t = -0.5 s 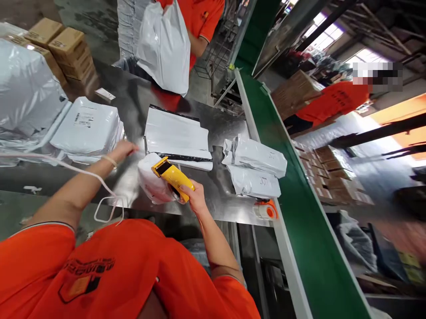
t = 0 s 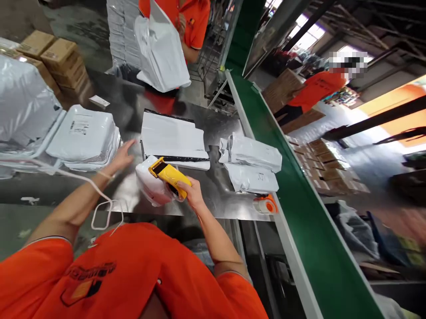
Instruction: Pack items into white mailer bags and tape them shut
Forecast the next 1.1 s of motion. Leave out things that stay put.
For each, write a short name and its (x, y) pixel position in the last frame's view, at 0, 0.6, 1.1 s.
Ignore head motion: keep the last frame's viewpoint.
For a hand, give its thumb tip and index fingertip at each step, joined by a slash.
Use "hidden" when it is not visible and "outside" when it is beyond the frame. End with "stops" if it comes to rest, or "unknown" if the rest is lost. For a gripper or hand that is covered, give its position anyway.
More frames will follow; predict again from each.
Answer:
yellow handheld tool with black tip: (170, 176) (190, 218) hidden
white and pink plastic-wrapped package: (152, 183) (165, 183) (160, 185)
left hand: (142, 158)/(145, 143) (141, 179)/(160, 165) (142, 180)/(145, 166)
right hand: (174, 179)/(178, 183) (192, 222)/(195, 227) unknown

